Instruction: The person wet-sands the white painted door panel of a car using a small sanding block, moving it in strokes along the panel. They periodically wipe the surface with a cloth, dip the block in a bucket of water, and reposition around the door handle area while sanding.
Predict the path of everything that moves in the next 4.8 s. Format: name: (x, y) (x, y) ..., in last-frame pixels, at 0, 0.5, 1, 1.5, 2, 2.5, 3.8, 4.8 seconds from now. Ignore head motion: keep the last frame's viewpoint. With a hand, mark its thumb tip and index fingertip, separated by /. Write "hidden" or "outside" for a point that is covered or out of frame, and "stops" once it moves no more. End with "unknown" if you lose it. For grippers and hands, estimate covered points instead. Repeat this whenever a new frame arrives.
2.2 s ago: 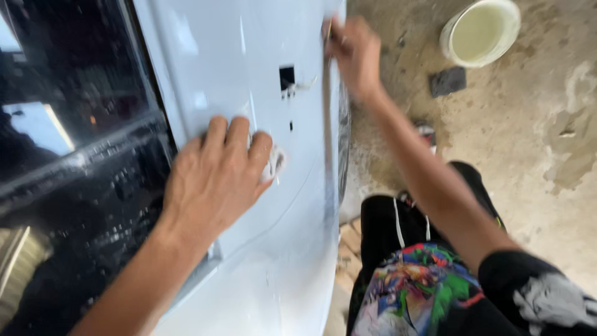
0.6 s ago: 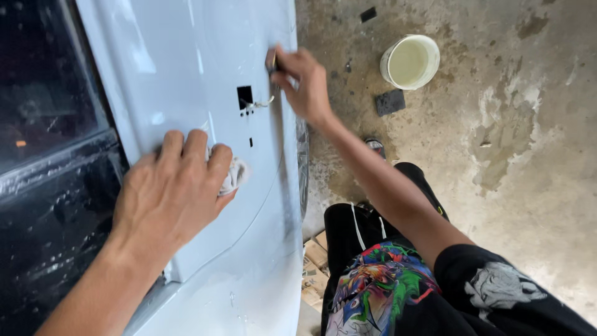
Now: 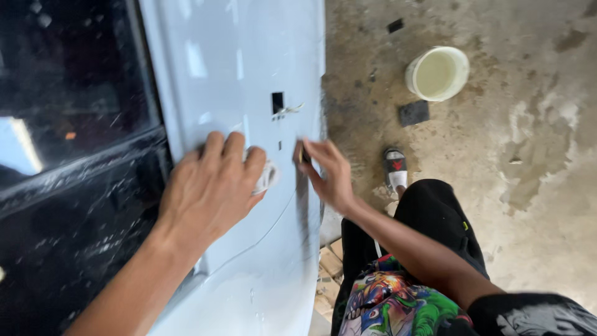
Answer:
small black and yellow sanding block: (301, 154) (295, 145) (301, 79) (302, 99) (302, 103) (293, 157) (301, 96) (310, 122)
crumpled white cloth: (266, 175) (260, 181) (248, 173) (234, 163) (247, 155) (254, 158) (247, 159) (248, 160)
left hand: (255, 194)/(241, 161) (271, 206)/(245, 173) (250, 184)/(249, 191) (248, 169)/(250, 169) (259, 164)/(259, 153) (257, 168)/(259, 154) (256, 172)/(254, 156) (244, 168)/(255, 157)
right hand: (305, 144)/(302, 119) (299, 145)/(298, 120) (301, 123)/(300, 99) (303, 130)/(302, 109) (306, 121)/(303, 99) (297, 141)/(297, 118) (303, 110)/(303, 94) (313, 112)/(314, 95)

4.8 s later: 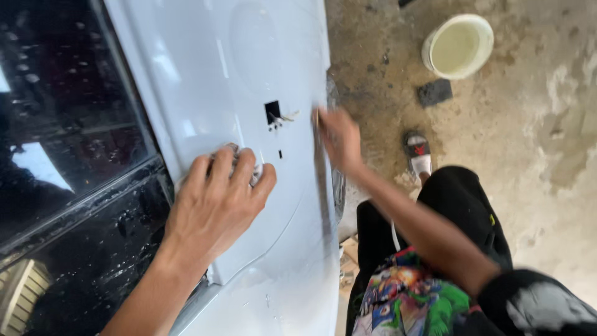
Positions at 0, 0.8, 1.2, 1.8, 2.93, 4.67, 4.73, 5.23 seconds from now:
small black and yellow sanding block: (318, 119) (320, 124) (321, 122) (321, 82) (296, 106) (281, 87) (277, 83) (294, 141)
crumpled white cloth: (250, 170) (253, 171) (256, 170) (261, 170) (234, 172) (224, 185) (223, 184) (239, 172)
left hand: (247, 178)/(256, 166) (247, 181)/(258, 167) (248, 178)/(259, 167) (246, 175)/(253, 170) (257, 191)/(250, 166) (241, 180)/(230, 179) (240, 176)/(229, 177) (242, 172)/(242, 165)
right hand: (320, 108)/(319, 90) (323, 118)/(318, 100) (324, 119)/(317, 103) (321, 102)/(316, 82) (301, 117)/(297, 91) (290, 131)/(284, 108) (289, 133)/(282, 105) (302, 149)/(294, 127)

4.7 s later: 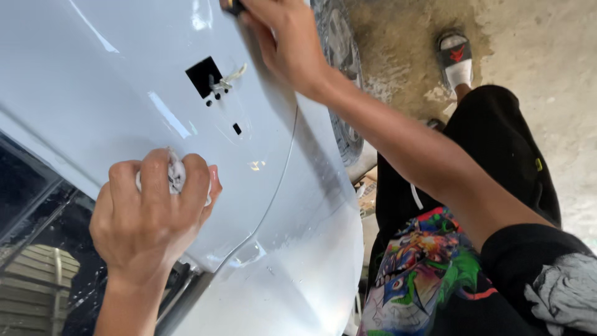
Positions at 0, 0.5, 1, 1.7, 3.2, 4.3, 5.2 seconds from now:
small black and yellow sanding block: (231, 6) (274, 86) (291, 120) (286, 71) (294, 32) outside (290, 31)
crumpled white cloth: (174, 175) (199, 150) (209, 129) hidden (208, 151) (211, 147) (134, 182)
left hand: (194, 160)/(181, 165) (204, 149)/(199, 141) (201, 139)/(205, 122) (206, 143)/(208, 128) (194, 155)/(204, 144) (194, 148)/(206, 138) (201, 157)/(202, 169)
right hand: (268, 74)/(244, 40) (287, 93)/(267, 68) (293, 101)/(275, 85) (283, 61)/(272, 31) (294, 45)/(276, 14) outside (293, 46)/(279, 14)

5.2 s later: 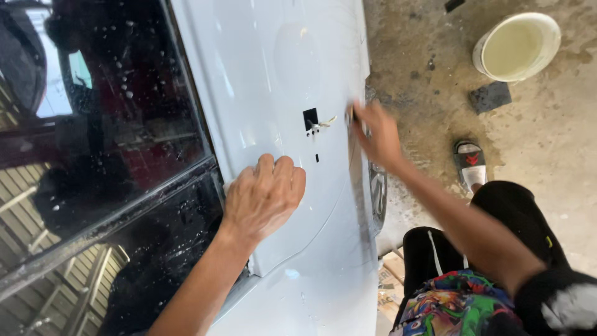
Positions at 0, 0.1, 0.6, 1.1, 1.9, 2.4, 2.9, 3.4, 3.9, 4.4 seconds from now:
small black and yellow sanding block: (353, 114) (342, 177) (343, 157) (357, 128) (344, 183) (327, 182) (309, 181) (300, 175) (277, 39) (257, 20)
crumpled white cloth: (228, 188) (227, 189) (297, 166) (308, 158) (324, 145) (315, 144) (268, 136) (256, 131) (258, 129) (260, 139)
left hand: (279, 181)/(279, 189) (278, 181)/(277, 189) (288, 169)/(289, 170) (298, 162)/(294, 163) (318, 171)/(310, 148) (320, 153)/(306, 131) (282, 130)/(266, 121) (273, 125)/(255, 118) (283, 139)/(263, 116) (269, 143)/(253, 128)
right hand: (352, 124)/(348, 102) (344, 168)/(338, 142) (350, 155)/(334, 137) (358, 144)/(351, 124) (339, 197)/(330, 201) (337, 174)/(328, 175) (323, 185)/(311, 175) (309, 152)/(291, 136) (295, 61)/(284, 48) (287, 52)/(270, 26)

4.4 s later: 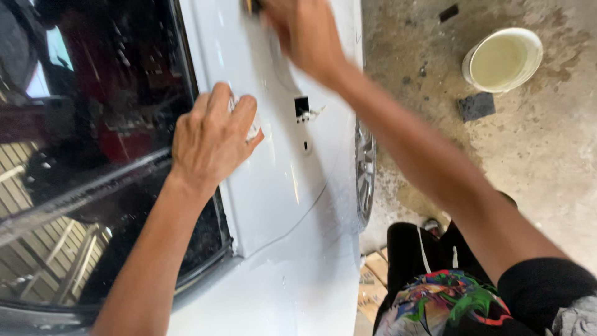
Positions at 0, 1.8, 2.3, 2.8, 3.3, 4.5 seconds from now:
small black and yellow sanding block: (253, 6) (271, 163) (291, 60) (290, 88) (289, 115) (266, 32)
crumpled white cloth: (248, 123) (146, 47) (237, 35) (231, 47) (223, 55) (217, 68)
left hand: (257, 128)/(242, 111) (179, 44)/(161, 47) (244, 56)/(209, 13) (245, 62)/(202, 21) (244, 69)/(201, 30) (243, 80)/(204, 41)
right hand: (281, 41)/(265, 13) (281, 142)/(254, 134) (300, 59)/(281, 43) (290, 11)/outside (297, 77)/(283, 57) (282, 44)/(270, 26)

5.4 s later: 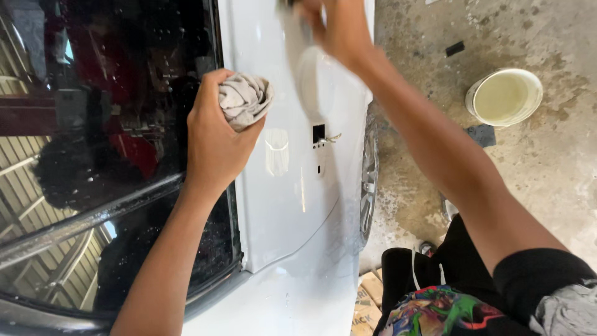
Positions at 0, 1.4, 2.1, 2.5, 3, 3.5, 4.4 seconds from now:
small black and yellow sanding block: (290, 3) (295, 148) (292, 101) (300, 66) (299, 66) (298, 65) (562, 146)
crumpled white cloth: (244, 100) (247, 103) (245, 104) (247, 103) (249, 102) (250, 99) (430, 177)
left hand: (266, 108)/(237, 75) (264, 117)/(235, 77) (265, 117)/(236, 78) (264, 117)/(236, 77) (265, 117)/(237, 77) (265, 112)/(236, 73) (421, 198)/(446, 155)
right hand: (298, 56)/(291, 30) (303, 118)/(291, 104) (309, 75)/(296, 60) (305, 48)/(300, 24) outside (305, 36)/(294, 10) (534, 131)/(542, 115)

